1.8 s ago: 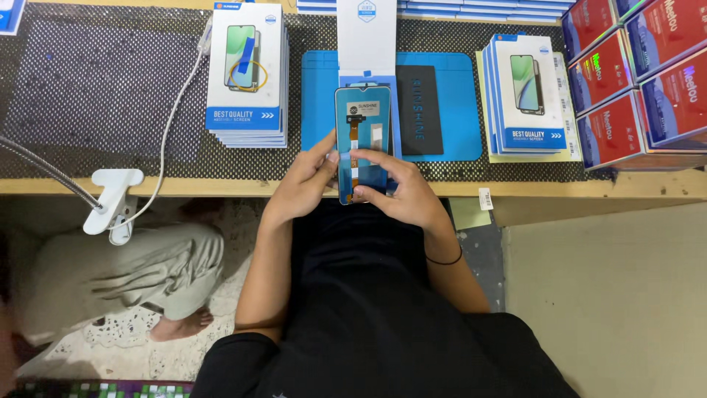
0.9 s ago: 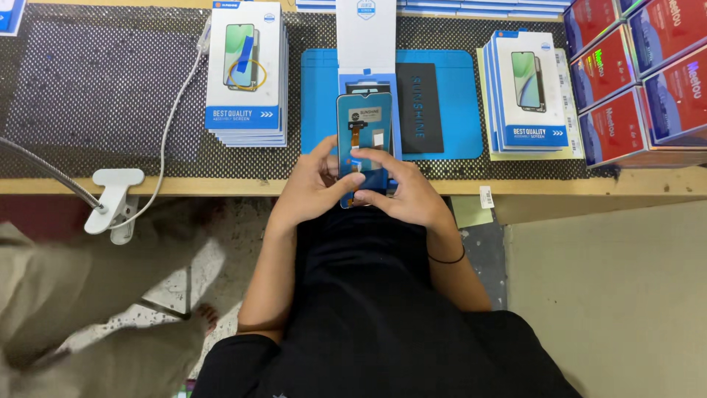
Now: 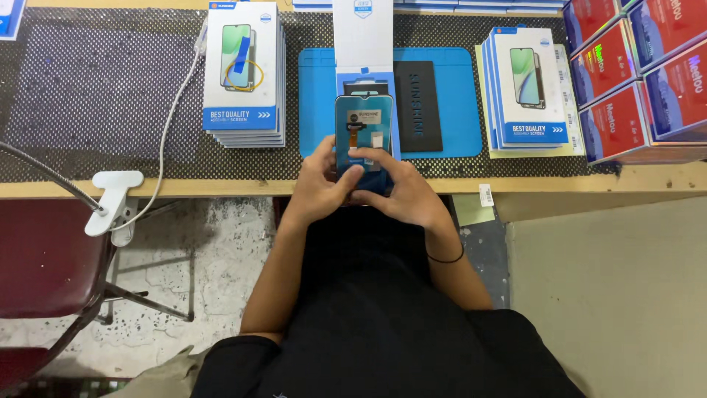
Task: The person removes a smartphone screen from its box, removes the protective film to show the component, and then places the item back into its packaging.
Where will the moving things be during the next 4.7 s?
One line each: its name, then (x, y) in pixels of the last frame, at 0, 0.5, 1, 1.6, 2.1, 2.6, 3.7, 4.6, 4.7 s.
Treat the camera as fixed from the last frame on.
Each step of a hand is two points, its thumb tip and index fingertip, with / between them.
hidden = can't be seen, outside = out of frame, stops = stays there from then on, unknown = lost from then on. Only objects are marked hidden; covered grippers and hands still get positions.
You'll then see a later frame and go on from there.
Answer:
smartphone screen with blue protective film: (363, 148) (362, 149) (358, 149) (364, 162) (382, 175) (381, 173) (399, 165) (395, 170) (396, 169)
small white barcode sticker: (485, 195) (485, 195) (485, 195) (485, 195) (485, 195) (485, 195) (485, 195) (457, 181) (454, 180)
left hand: (364, 166)/(360, 137) (350, 158)/(355, 139) (362, 159)/(350, 150) (356, 160)/(358, 139) (389, 193)/(375, 151) (386, 189)/(372, 146) (403, 203)/(397, 188) (372, 202)/(393, 201) (370, 202)/(393, 202)
right hand: (351, 201)/(347, 154) (351, 203)/(348, 156) (351, 202)/(351, 143) (375, 165)/(401, 112) (394, 141)/(405, 130) (386, 141)/(400, 135) (469, 205)/(489, 187) (458, 186)/(490, 203) (428, 192)/(458, 192)

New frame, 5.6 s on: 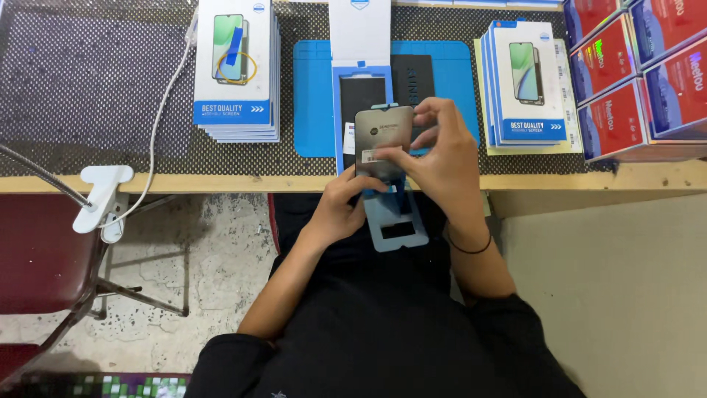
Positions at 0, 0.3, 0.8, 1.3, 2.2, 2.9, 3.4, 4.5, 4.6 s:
smartphone screen with blue protective film: (382, 157) (394, 162) (382, 169) (401, 199) (370, 120) (369, 137) stops
small white warranty card: (350, 138) (350, 138) (350, 138) (350, 138) (331, 118) (358, 131) (338, 118) (333, 124) (329, 124)
black Sunshine foam sheet: (413, 84) (413, 84) (413, 84) (413, 84) (413, 84) (413, 84) (413, 84) (438, 72) (406, 88)
left hand: (366, 189)/(388, 191) (371, 197)/(392, 195) (366, 183)/(348, 139) (380, 196)/(387, 159) (340, 128)/(324, 105) (360, 137)/(359, 115) (343, 123)/(331, 103) (337, 126)/(328, 109) (332, 127)/(321, 111)
right hand: (377, 152)/(418, 111) (376, 164)/(415, 106) (407, 160)/(392, 123) (425, 183)/(427, 168) (368, 85)/(372, 60) (368, 112)/(364, 66) (368, 127)/(360, 68) (456, 34)/(465, 10) (420, 55)/(426, 30)

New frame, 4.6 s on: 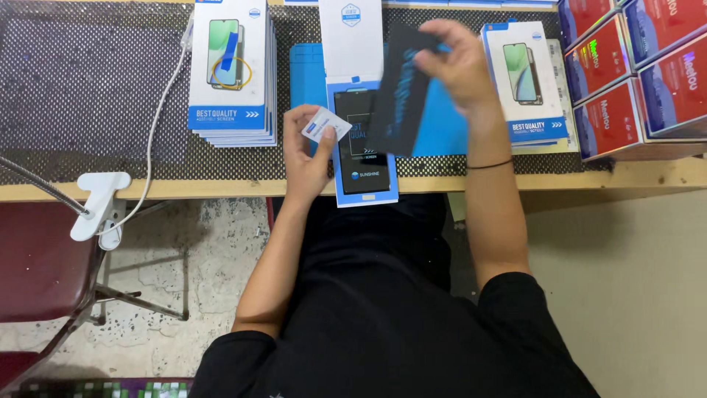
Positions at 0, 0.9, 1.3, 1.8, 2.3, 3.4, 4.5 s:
white and blue screen box: (358, 113) (358, 113) (361, 115) (363, 143) (369, 142) (527, 80) (534, 80)
small white warranty card: (326, 126) (366, 144) (365, 145) hidden hidden hidden hidden
black Sunshine foam sheet: (402, 90) (364, 138) (364, 138) hidden hidden hidden hidden
left hand: (329, 129)/(318, 112) (367, 150)/(370, 143) (349, 134)/(353, 114) (301, 138)/(312, 122) (332, 176)/(346, 149) (343, 166)/(371, 151) (339, 165)/(369, 152)
right hand: (416, 56)/(421, 31) (384, 70)/(394, 35) (381, 74)/(383, 39) (410, 67)/(394, 69) (349, 203)/(382, 144) (498, 112)/(542, 72) (497, 115)/(546, 79)

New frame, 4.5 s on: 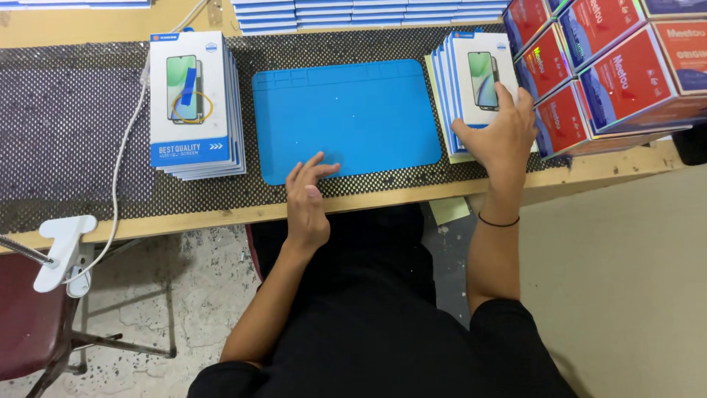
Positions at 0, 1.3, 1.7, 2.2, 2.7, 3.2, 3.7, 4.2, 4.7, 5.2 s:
left hand: (306, 186)/(337, 170) (340, 118)/(343, 101) (347, 122)/(348, 98) stops
right hand: (456, 123)/(497, 86) (324, 141)/(344, 136) (330, 136)/(345, 133) (331, 140)/(342, 134) stops

